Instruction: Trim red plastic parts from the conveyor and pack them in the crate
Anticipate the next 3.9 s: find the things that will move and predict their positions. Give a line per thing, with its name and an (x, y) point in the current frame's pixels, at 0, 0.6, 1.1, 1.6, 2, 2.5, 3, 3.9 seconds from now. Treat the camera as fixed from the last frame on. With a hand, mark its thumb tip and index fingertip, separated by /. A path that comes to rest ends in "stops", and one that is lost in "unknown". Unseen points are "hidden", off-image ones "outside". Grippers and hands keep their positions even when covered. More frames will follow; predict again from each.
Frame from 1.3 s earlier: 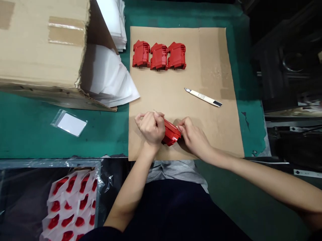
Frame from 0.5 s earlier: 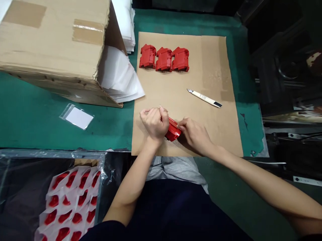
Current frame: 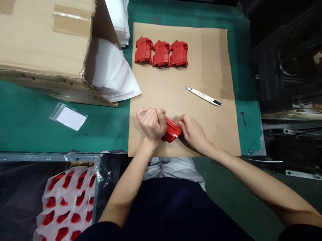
long red plastic housing: (170, 129) (170, 130) (170, 129) (169, 131) (164, 134) (166, 133) (156, 123) (169, 125)
small beige scraper: hidden hidden (178, 122) (180, 122) (178, 133) (171, 135) (165, 137) (178, 120)
left hand: (160, 109)/(168, 115) (159, 109)/(167, 116) (159, 109)/(167, 116) (164, 113)/(171, 112) (155, 120)/(164, 116) (150, 113)/(151, 104) (158, 135)/(139, 119) (170, 135)/(168, 117)
right hand: (180, 123)/(180, 126) (180, 123)/(179, 127) (182, 122)/(180, 125) (183, 123)/(178, 121) (182, 138)/(175, 138) (175, 126)/(172, 127) (169, 140)/(163, 136) (180, 120)/(172, 116)

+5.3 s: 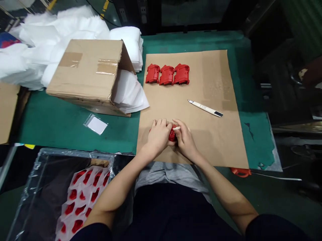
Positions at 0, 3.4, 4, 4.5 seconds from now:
long red plastic housing: (172, 135) (225, 145) (216, 147) (252, 221)
small beige scraper: (176, 128) (191, 111) stops
white foam pouch: hidden hidden (151, 88) (203, 160)
left hand: (172, 141)/(171, 127) (178, 127)/(175, 122) (143, 114)/(147, 100) (188, 173)/(171, 163)
right hand: (175, 133)/(171, 125) (216, 149)/(229, 138) (205, 152)/(221, 139) (218, 231)/(285, 216)

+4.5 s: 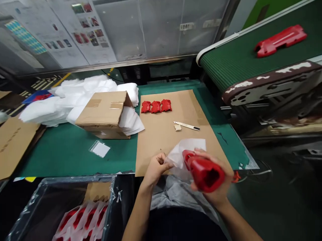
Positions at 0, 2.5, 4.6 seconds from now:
long red plastic housing: (204, 171) (163, 155) (114, 219)
white foam pouch: (184, 154) (164, 157) (114, 222)
left hand: (174, 162)/(164, 164) (152, 152)/(156, 161) (114, 230)/(121, 212)
right hand: (191, 187)/(213, 160) (171, 154)/(176, 162) (147, 195)/(148, 196)

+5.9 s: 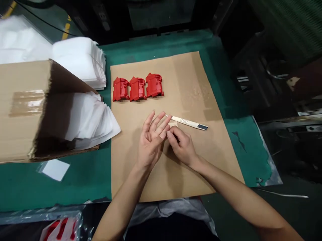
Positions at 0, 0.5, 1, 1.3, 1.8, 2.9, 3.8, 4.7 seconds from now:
left hand: (167, 134)/(157, 113) (170, 135)/(161, 115) (171, 137)/(163, 116) (171, 137)/(164, 116) (170, 136)/(162, 116) (171, 138)/(162, 120) (169, 138)/(166, 122) (169, 137)/(162, 120)
right hand: (168, 133)/(169, 141) (171, 133)/(169, 139) (171, 132)/(170, 138) (169, 132)/(169, 137) (171, 132)/(171, 138) (172, 132)/(169, 133) stops

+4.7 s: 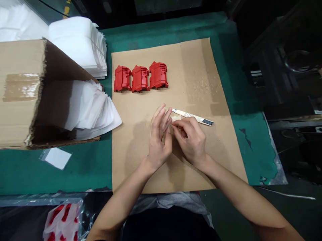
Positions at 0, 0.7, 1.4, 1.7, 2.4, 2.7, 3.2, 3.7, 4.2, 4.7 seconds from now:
left hand: (172, 131)/(166, 111) (172, 131)/(165, 111) (173, 131)/(169, 112) (173, 128)/(161, 106) (175, 127)/(165, 108) stops
right hand: (175, 125)/(171, 126) (176, 125)/(173, 126) (175, 125)/(172, 126) (176, 124)/(174, 120) (176, 124)/(173, 123) stops

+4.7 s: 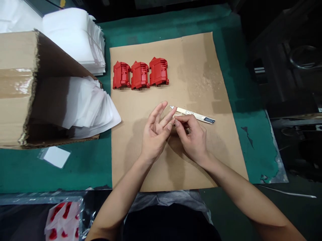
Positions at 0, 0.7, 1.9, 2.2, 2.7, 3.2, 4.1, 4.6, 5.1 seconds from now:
left hand: (175, 126)/(166, 105) (175, 125)/(165, 105) (161, 120)/(165, 107) (162, 119)/(169, 109) (192, 102)/(179, 102) (181, 115)/(171, 100) (178, 115)/(166, 102) (179, 122)/(166, 108) (144, 113)/(135, 105)
right hand: (177, 122)/(174, 123) (176, 123)/(174, 123) (170, 128)/(172, 126) (193, 112)/(183, 125) (204, 107)/(194, 119) (183, 113)/(179, 120) (173, 117)/(173, 123) (172, 121)/(172, 125) (167, 71)/(175, 63)

